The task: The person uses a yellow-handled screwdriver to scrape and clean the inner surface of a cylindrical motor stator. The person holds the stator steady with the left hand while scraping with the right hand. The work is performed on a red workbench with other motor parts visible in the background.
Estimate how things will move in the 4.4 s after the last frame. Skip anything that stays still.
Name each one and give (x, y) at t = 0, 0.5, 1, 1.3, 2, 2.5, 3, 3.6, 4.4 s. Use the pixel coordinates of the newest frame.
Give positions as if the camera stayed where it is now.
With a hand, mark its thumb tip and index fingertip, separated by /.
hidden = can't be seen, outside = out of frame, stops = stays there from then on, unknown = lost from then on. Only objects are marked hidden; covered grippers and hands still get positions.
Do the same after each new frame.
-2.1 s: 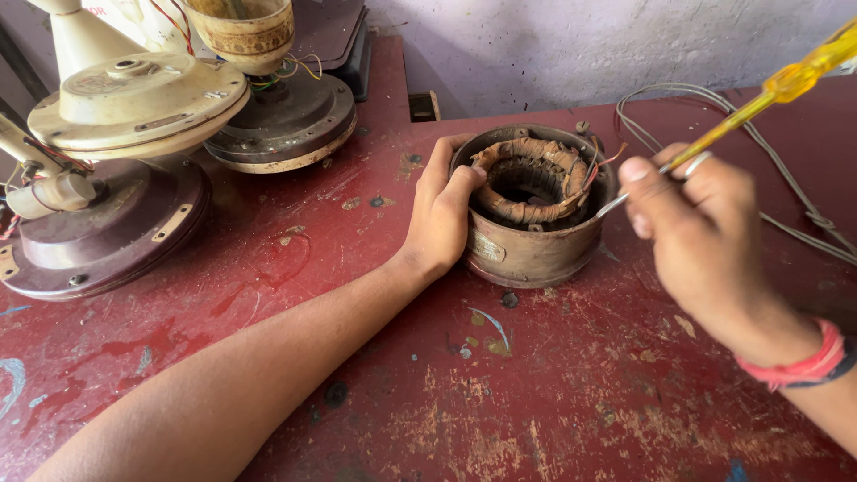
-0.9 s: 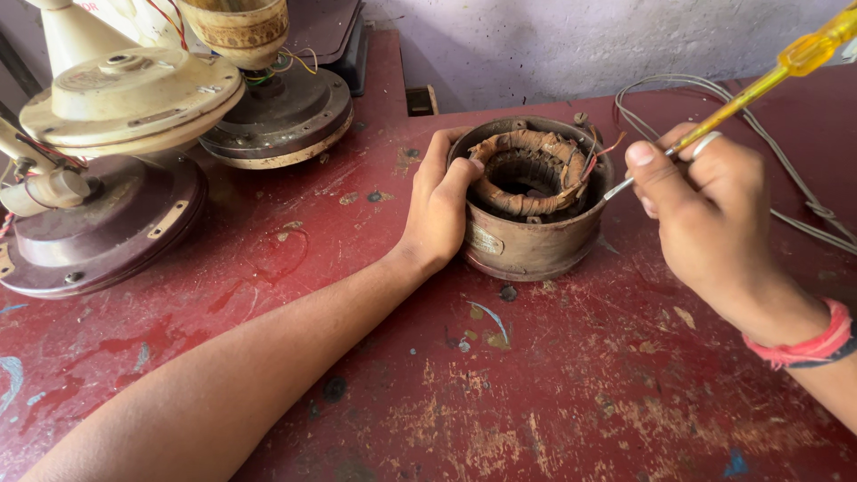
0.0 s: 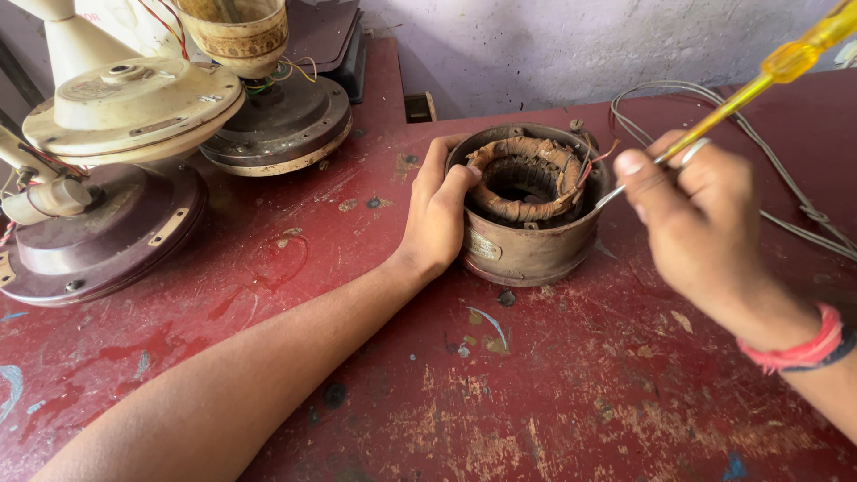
yellow-handled screwdriver: (757, 86) (763, 89) (741, 94) (736, 108) (732, 119) (749, 109) (700, 121) (766, 75) (730, 55)
right hand: (624, 160)/(638, 201) (635, 158)/(641, 199) (620, 171)/(628, 208) (610, 175)/(623, 210) (603, 184)/(616, 218) (602, 179)/(617, 214) (591, 195)/(603, 225) (646, 145)/(632, 170) (628, 140)/(625, 169)

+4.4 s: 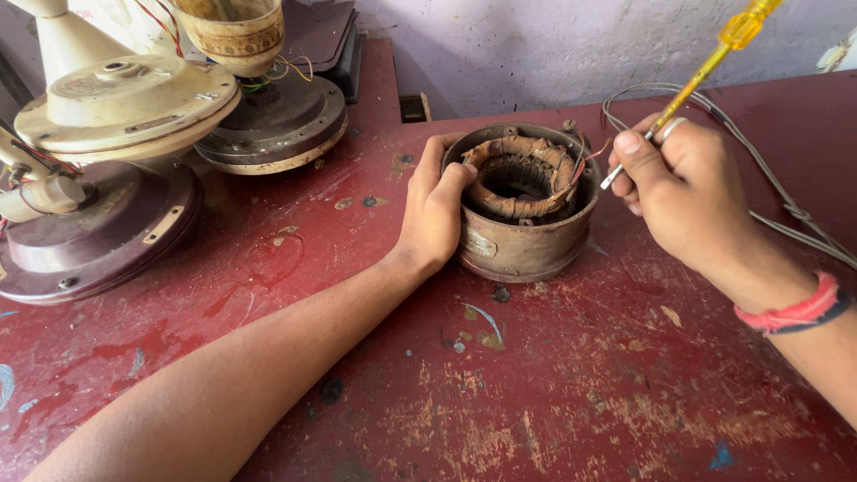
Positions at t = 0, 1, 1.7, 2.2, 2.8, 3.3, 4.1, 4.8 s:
yellow-handled screwdriver: (716, 58) (718, 61) (712, 74) (683, 86) (771, 92) (756, 188) (723, 33) (778, 49)
left hand: (461, 165)/(469, 145) (461, 166)/(468, 145) (461, 167)/(469, 146) (460, 166)/(467, 146) (521, 226)/(508, 167) (456, 215)/(445, 164) (450, 170)/(462, 154) (450, 168)/(472, 154)
right hand: (619, 140)/(616, 168) (617, 148)/(612, 177) (612, 160)/(606, 182) (599, 178)/(597, 197) (668, 143)/(641, 170) (684, 215)/(649, 234) (622, 90)/(607, 124) (668, 120)/(649, 126)

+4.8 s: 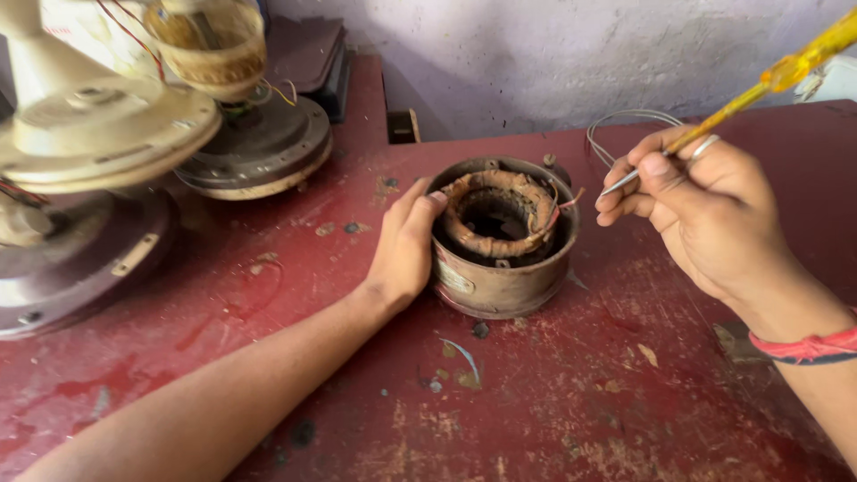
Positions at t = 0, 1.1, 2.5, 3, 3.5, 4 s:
yellow-handled screwdriver: (753, 94) (692, 104) (682, 115) (705, 110) (689, 123) (724, 108)
right hand: (648, 156)/(630, 160) (607, 182)/(602, 183) (597, 204)/(594, 198) (600, 200)/(597, 199) (592, 211)/(590, 207) (613, 192)/(611, 190)

